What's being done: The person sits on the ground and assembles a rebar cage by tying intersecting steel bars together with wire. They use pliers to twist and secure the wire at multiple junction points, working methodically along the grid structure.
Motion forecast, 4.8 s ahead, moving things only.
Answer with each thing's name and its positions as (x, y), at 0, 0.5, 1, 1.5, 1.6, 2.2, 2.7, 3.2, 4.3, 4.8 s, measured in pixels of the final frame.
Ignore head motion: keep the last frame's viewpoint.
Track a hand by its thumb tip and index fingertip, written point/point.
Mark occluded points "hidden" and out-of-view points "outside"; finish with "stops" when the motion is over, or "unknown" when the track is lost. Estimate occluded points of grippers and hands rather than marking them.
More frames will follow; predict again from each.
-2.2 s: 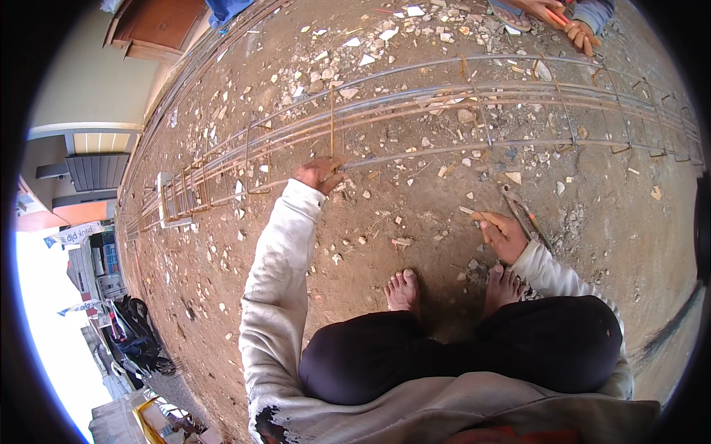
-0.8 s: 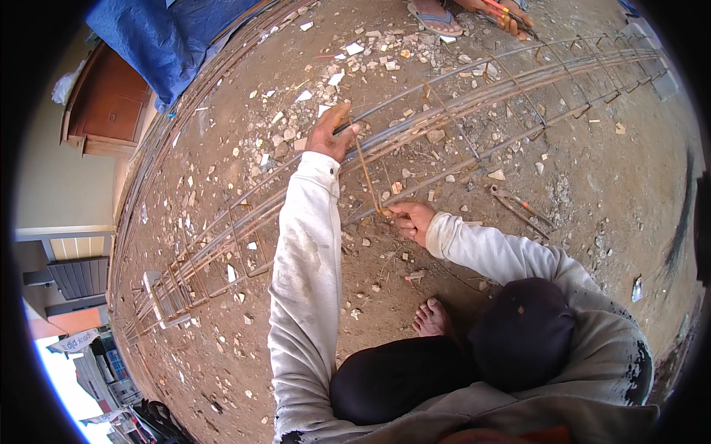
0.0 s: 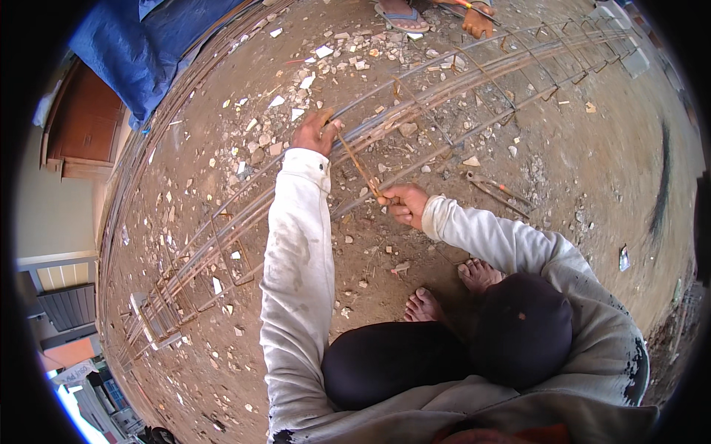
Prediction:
thin tie wire: (387, 202) (405, 198) (376, 196) (373, 193) (375, 192) (369, 196) (370, 195) (375, 186) (366, 187) (389, 210)
rectangular steel stirrup: (358, 163) (342, 155) (345, 150) (345, 150) stops
left hand: (335, 123)/(328, 111) (377, 205)/(369, 177) (357, 178)/(362, 175) (358, 202)/(350, 195) (364, 202)/(360, 194) (358, 184)/(356, 191) (353, 189)/(350, 191) (353, 178)/(355, 181) (367, 214)/(364, 193) (371, 186)/(368, 193)
right hand: (384, 193)/(379, 195) (401, 187)/(392, 182) (370, 201)/(369, 194) (373, 197)/(370, 192) (377, 195)/(373, 193) (373, 200)/(374, 189) (371, 199)/(371, 183) (375, 181)/(379, 183) (372, 189)/(376, 188) (399, 219)/(401, 219)

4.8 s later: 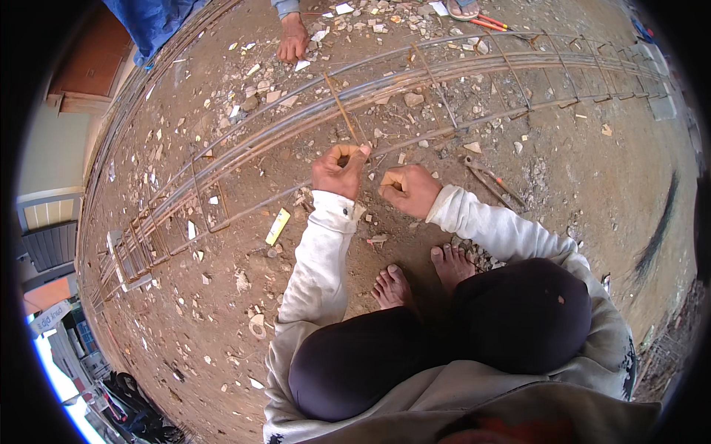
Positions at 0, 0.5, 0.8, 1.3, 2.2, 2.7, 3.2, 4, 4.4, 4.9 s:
metal tying pliers: (492, 182) (487, 180) (449, 211) (409, 196) (424, 193) stops
thin tie wire: (375, 178) (370, 177) (373, 178) (369, 182) (349, 222) (382, 217) (369, 226) (310, 196) (324, 187) (293, 193)
rectangular steel stirrup: (198, 194) (198, 194) (198, 194) (198, 194) (198, 194) (215, 175) (287, 130) (261, 149) stops
left hand: (361, 149)/(356, 155) (368, 181)/(377, 172) (374, 191)/(375, 179) (373, 196)/(370, 182) (335, 216)/(333, 204) (240, 227)/(237, 203) (310, 191)/(311, 162) (289, 196)/(290, 181) (290, 194)/(289, 178) (283, 195)/(281, 176)
right hand: (384, 188)/(386, 189) (500, 205)/(506, 190) (453, 229)/(448, 224) (422, 222)/(417, 209) (377, 231)/(367, 221) (399, 218)/(399, 223) (368, 220)/(362, 215) (305, 194)/(304, 181) (328, 188)/(323, 181) (299, 196)/(296, 192)

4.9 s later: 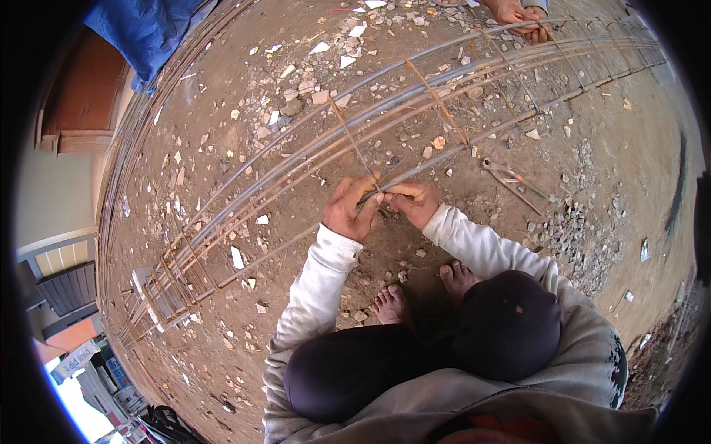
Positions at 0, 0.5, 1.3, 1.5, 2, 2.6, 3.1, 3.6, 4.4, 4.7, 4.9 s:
metal tying pliers: (511, 182) (511, 182) (511, 182) (511, 182) (511, 182) (511, 182) (512, 184) (416, 239) (423, 238) (455, 242) (453, 244)
thin tie wire: (383, 195) (377, 196) (373, 199) (376, 198) (375, 197) (397, 208) (378, 201) (380, 215) (397, 225) (413, 260) (369, 280)
left hand: (377, 199)/(372, 178) (374, 191)/(375, 190) (358, 180)/(360, 182) (366, 193)/(363, 194) (373, 219)/(368, 190) (392, 198)/(373, 193) (385, 208)/(367, 193) (385, 227)/(383, 218) (395, 224)/(395, 221) (411, 263)/(412, 258) (344, 261)/(349, 252)
right hand: (386, 199)/(381, 195) (380, 202)/(379, 191) (375, 198)/(381, 197) (384, 200)/(390, 204) (385, 207)/(394, 206) (404, 218)/(413, 226) (525, 210)/(530, 185) (424, 267)/(418, 255) (413, 270)/(425, 255) (444, 264)/(463, 246) (380, 262)/(374, 277)

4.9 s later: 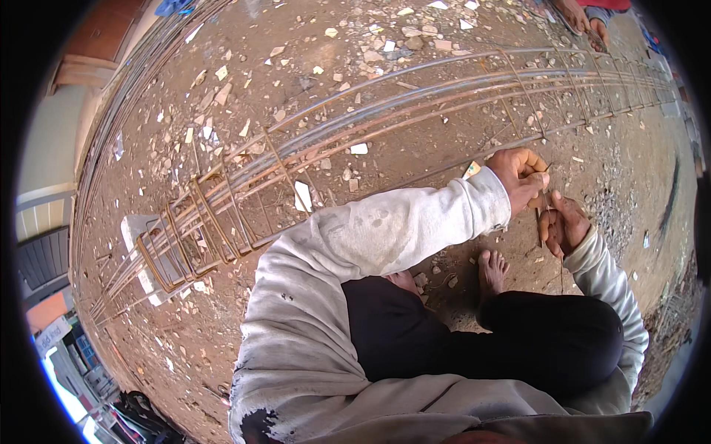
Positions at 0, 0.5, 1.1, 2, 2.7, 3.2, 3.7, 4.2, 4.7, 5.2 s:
thin tie wire: (549, 205) (468, 219) (455, 195) (470, 162) (459, 165) (451, 158) (455, 161) (455, 159) (456, 155) (450, 153)
rectangular steel stirrup: (283, 166) (302, 164) (414, 113) (453, 113) stops
left hand: (545, 181)/(540, 175) (334, 224)/(323, 186) (441, 176)/(429, 139) (467, 159)/(459, 135) (452, 160)/(442, 151) (449, 156)/(445, 160) (445, 146)/(440, 155) (444, 138)/(447, 145) (437, 135)/(438, 142) (431, 130)/(433, 135)
right hand: (553, 191)/(536, 208) (471, 218)/(467, 228) (457, 184)/(452, 176) (476, 160)/(470, 156) (464, 163)/(457, 160) (461, 155)/(457, 159) (465, 158)/(458, 150) (467, 161)/(461, 158) (468, 154)/(464, 146) (458, 152)/(458, 158)

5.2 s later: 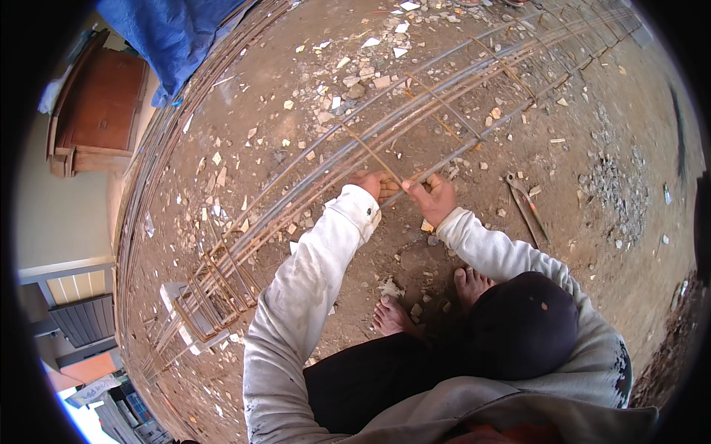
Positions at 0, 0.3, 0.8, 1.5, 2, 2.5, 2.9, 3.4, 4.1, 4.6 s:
metal tying pliers: (524, 206) (524, 206) (524, 206) (524, 206) (519, 205) (469, 238) (447, 232) (445, 224) hidden hidden
thin tie wire: (403, 186) (404, 190) (411, 218) (423, 208) (405, 208) (415, 218) (418, 209) (421, 211) (391, 238) (379, 267)
left hand: (381, 171)/(387, 174) (398, 194)/(394, 195) (403, 214)/(413, 195) (416, 194)/(406, 187) (412, 218)/(403, 206) (416, 225)/(418, 211) (418, 231)/(418, 212) (420, 229)/(418, 212) (379, 240)/(383, 228) (270, 270)/(270, 274)
right hand: (405, 185)/(411, 189) (409, 191)/(415, 200) (416, 237)/(420, 237) (434, 220)/(441, 219) (523, 231)/(532, 208) (474, 260)/(471, 259) (455, 256)/(445, 244) (444, 241)/(449, 232) (422, 267)/(401, 238) (383, 271)/(383, 269)

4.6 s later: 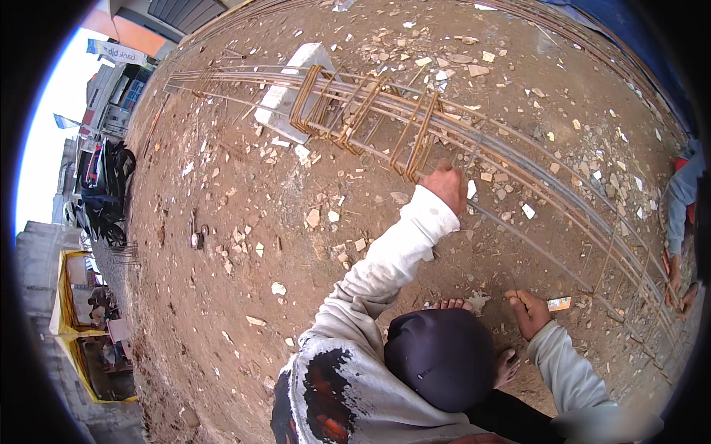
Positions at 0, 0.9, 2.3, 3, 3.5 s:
thin tie wire: (514, 293) (529, 255) (521, 252) (518, 246) (520, 245)
rectangular steel stirrup: (431, 150) (548, 215) (562, 211) (554, 206) (551, 212)
left hand: (462, 183)/(454, 182) (524, 252)/(540, 239) (528, 254)/(539, 241) (510, 240)/(508, 232) (524, 227)/(519, 225)
right hand: (516, 300)/(510, 296) (527, 260)/(527, 246) (524, 252)/(522, 246) (520, 251)/(523, 241) (526, 247)/(524, 242)

